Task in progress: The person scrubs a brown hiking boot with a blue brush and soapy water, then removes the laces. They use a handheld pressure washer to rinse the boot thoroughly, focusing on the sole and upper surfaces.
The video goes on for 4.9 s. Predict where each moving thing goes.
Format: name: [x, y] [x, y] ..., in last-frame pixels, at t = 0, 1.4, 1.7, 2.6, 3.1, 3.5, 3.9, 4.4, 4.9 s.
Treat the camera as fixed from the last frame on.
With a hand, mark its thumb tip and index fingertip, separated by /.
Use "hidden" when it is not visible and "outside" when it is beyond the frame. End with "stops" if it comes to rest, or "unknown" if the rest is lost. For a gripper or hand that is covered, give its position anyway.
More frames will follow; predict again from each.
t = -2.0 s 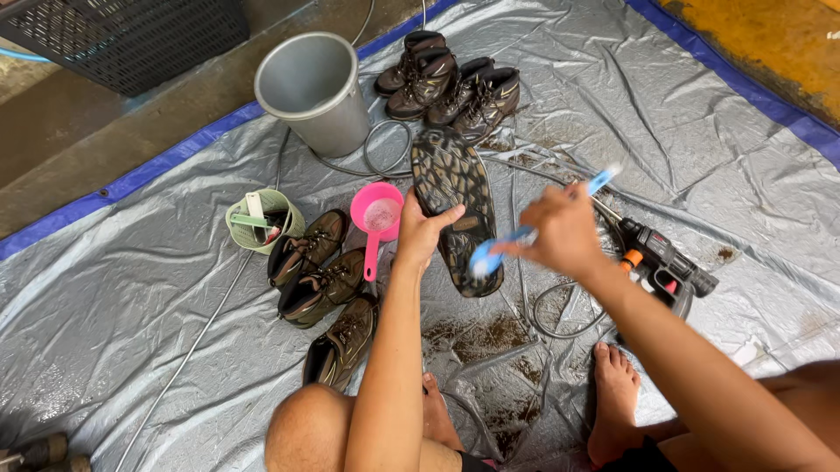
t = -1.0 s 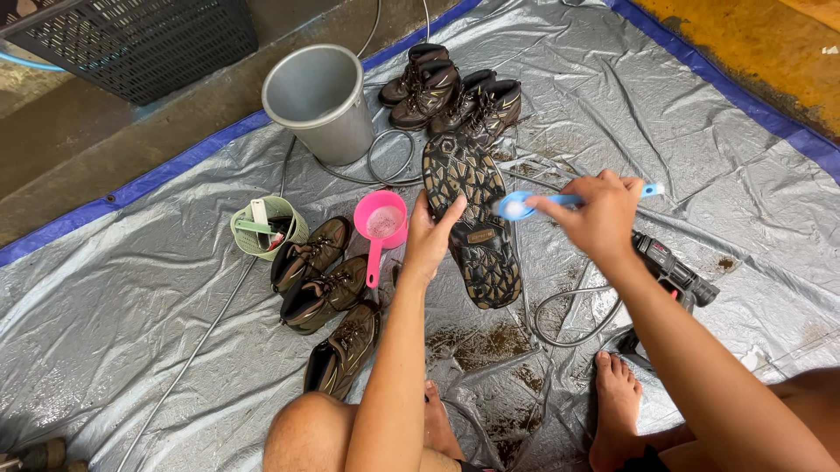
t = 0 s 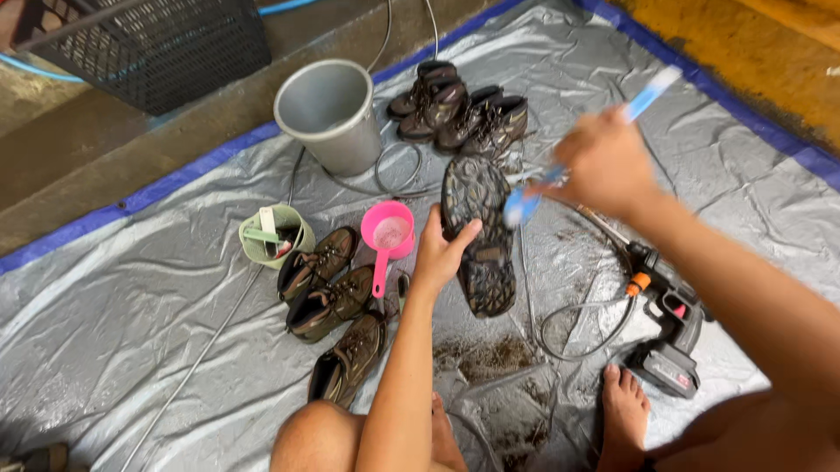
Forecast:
brown hiking boot: [480, 236] [498, 254] [506, 253] [502, 252] [490, 234] [478, 251] [482, 254] [479, 258] [479, 225]
blue scrub brush: [588, 148] [532, 192] [544, 180] [550, 134] [524, 173] [552, 164] [563, 148] [566, 165] [537, 202]
left hand: [482, 222]/[461, 210] [499, 243]/[474, 223] [504, 240]/[482, 225] [501, 247]/[483, 224] [481, 217]/[471, 196] [460, 198]/[459, 202] [454, 197]/[454, 213] [450, 201]/[448, 213] [445, 181]/[440, 203]
right hand: [535, 191]/[573, 168] [477, 223]/[516, 206] [493, 202]/[535, 187] [545, 144]/[556, 167] [500, 200]/[502, 195] [515, 165]/[547, 182] [497, 191]/[555, 164] [507, 201]/[553, 181] [478, 238]/[526, 213]

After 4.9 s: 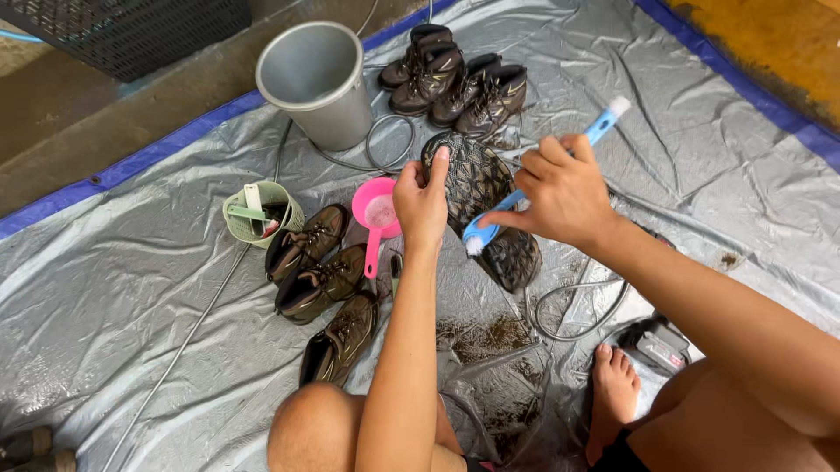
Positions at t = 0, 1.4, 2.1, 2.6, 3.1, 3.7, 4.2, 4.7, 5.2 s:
brown hiking boot: [479, 203] [467, 248] [477, 258] [476, 261] [481, 257] [481, 260] [480, 255] [492, 252] [500, 252]
blue scrub brush: [543, 180] [499, 226] [529, 277] [542, 283] [534, 287] [535, 292] [519, 288] [560, 285] [497, 282]
left hand: [445, 156]/[438, 180] [437, 241]/[436, 238] [453, 246]/[416, 250] [457, 256]/[416, 262] [467, 256]/[423, 258] [464, 256]/[417, 255] [460, 252]/[413, 250] [470, 258]/[425, 259] [473, 256]/[435, 254]
right hand: [479, 217]/[530, 192] [486, 242]/[492, 235] [510, 269]/[515, 271] [545, 290]/[530, 276] [532, 299]/[520, 277] [538, 302]/[527, 284] [525, 303]/[508, 282] [552, 297]/[553, 273] [496, 293]/[488, 268]

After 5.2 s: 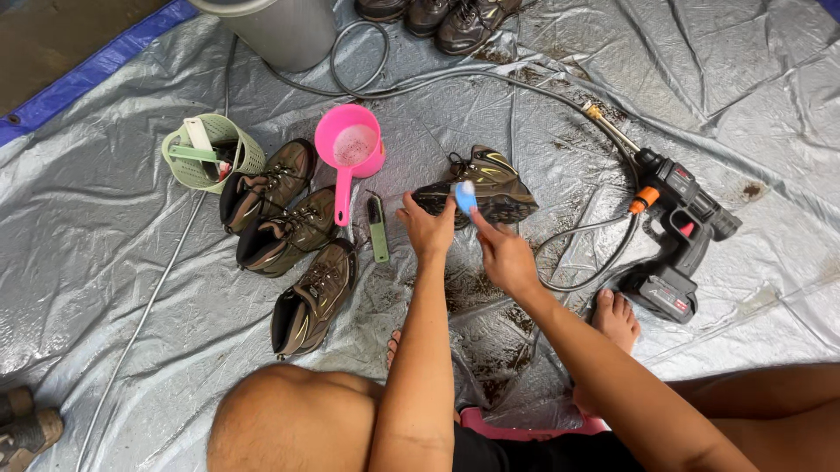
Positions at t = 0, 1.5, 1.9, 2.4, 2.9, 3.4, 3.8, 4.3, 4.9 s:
brown hiking boot: [487, 190] [476, 189] [461, 199] [463, 199] [472, 199] [477, 199] [480, 217] [476, 225] [473, 227]
blue scrub brush: [483, 226] [523, 216] [499, 217] [496, 235] [496, 237] [492, 251] [507, 172] [520, 176] [508, 192]
left hand: [455, 197]/[412, 195] [458, 195]/[413, 195] [454, 193]/[404, 176] [435, 158]/[430, 148] [442, 159]/[443, 147] [451, 157]/[446, 144] [460, 190]/[452, 145] [465, 190]/[449, 153] [461, 198]/[450, 160]
right hand: [482, 238]/[473, 210] [519, 236]/[513, 215] [499, 234]/[492, 214] [501, 249]/[489, 226] [494, 252]/[485, 226] [493, 270]/[481, 239] [511, 192]/[505, 163] [505, 178]/[478, 167] [492, 201]/[472, 196]

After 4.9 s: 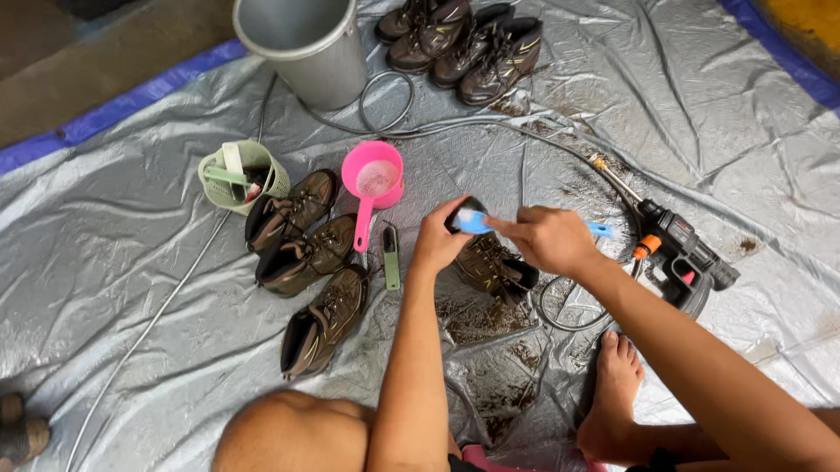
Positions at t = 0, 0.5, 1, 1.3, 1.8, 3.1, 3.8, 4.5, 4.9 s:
brown hiking boot: [488, 258] [490, 247] [479, 250] [481, 252] [478, 250] [477, 245] [479, 247] [480, 247] [473, 251]
blue scrub brush: [525, 226] [522, 219] [506, 231] [500, 243] [492, 235] [497, 234] [506, 235] [521, 246] [532, 259]
left hand: [478, 230]/[470, 196] [473, 228]/[474, 193] [469, 231]/[466, 203] [465, 236]/[459, 206] [469, 224]/[463, 200] [468, 226]/[463, 203] [466, 232]/[460, 208] [459, 231]/[447, 212] [449, 228]/[411, 216]
right hand: [509, 234]/[491, 228] [506, 221]/[493, 210] [502, 240]/[495, 229] [490, 250]/[476, 228] [495, 245]/[484, 219] [491, 247]/[488, 223] [505, 250]/[499, 241] [520, 257]/[515, 241] [529, 268]/[528, 255]

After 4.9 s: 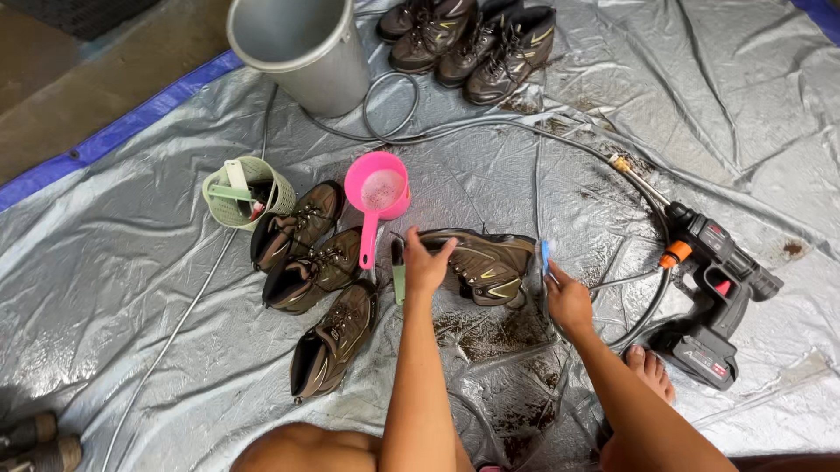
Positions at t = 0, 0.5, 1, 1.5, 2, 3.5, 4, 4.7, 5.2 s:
brown hiking boot: [483, 265] [471, 233] [482, 240] [479, 247] [474, 250] [480, 260] [482, 257] [484, 261] [480, 253]
blue scrub brush: [547, 270] [554, 250] [482, 284] [459, 312] [470, 308] [508, 294] [502, 297] [470, 286] [528, 265]
left hand: [457, 242]/[417, 229] [441, 215]/[400, 186] [435, 215]/[440, 205] [432, 217]/[444, 204] [433, 215]/[446, 204] [429, 220]/[448, 209] [440, 217]/[460, 209] [454, 241]/[441, 201] [434, 233]/[415, 213]
right hand: [545, 280]/[544, 264] [543, 258]/[545, 238] [486, 267]/[478, 243] [492, 271]/[474, 249] [506, 255]/[485, 232] [534, 277]/[519, 246] [523, 286]/[508, 255] [504, 261]/[478, 242] [554, 258]/[531, 238]

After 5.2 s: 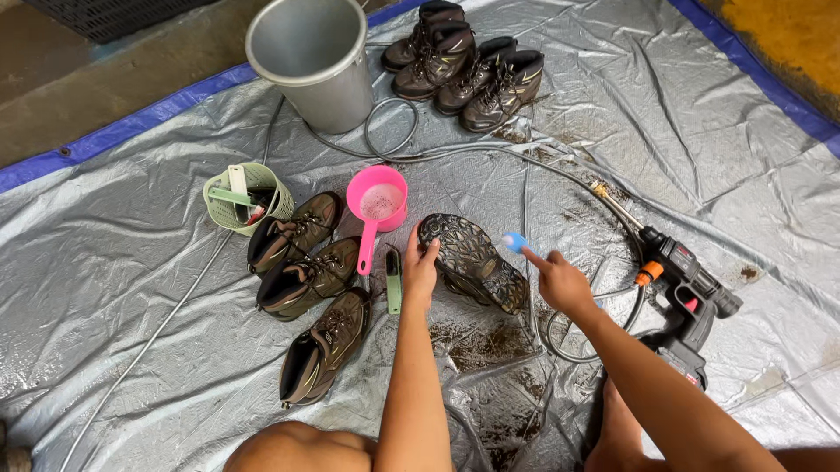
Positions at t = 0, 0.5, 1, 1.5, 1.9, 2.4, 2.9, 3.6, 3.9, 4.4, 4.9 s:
brown hiking boot: [474, 262] [474, 266] [469, 261] [481, 273] [486, 281] [481, 273] [483, 280] [484, 275] [484, 273] [484, 261] [487, 264]
blue scrub brush: [532, 254] [518, 240] [500, 209] [500, 209] [500, 209] [500, 209] [500, 209] [500, 209] [500, 209] [500, 209] hidden
left hand: [433, 240]/[414, 222] [437, 248]/[416, 226] [445, 256]/[434, 226] [496, 280]/[454, 253] [500, 296]/[469, 258] [487, 283]/[453, 248] [476, 277]/[470, 254] [481, 272]/[481, 270] [485, 284]/[484, 274] [494, 277]/[490, 275] [480, 273]/[480, 272]
right hand: [541, 272]/[520, 252] [530, 254]/[514, 243] [472, 273]/[482, 226] [484, 336]/[484, 290] [492, 265]/[492, 249] [486, 249]/[485, 253] [486, 267]/[492, 265] [493, 285]/[488, 261] [492, 272]/[490, 257] [477, 231]/[487, 244] [490, 196]/[482, 197]

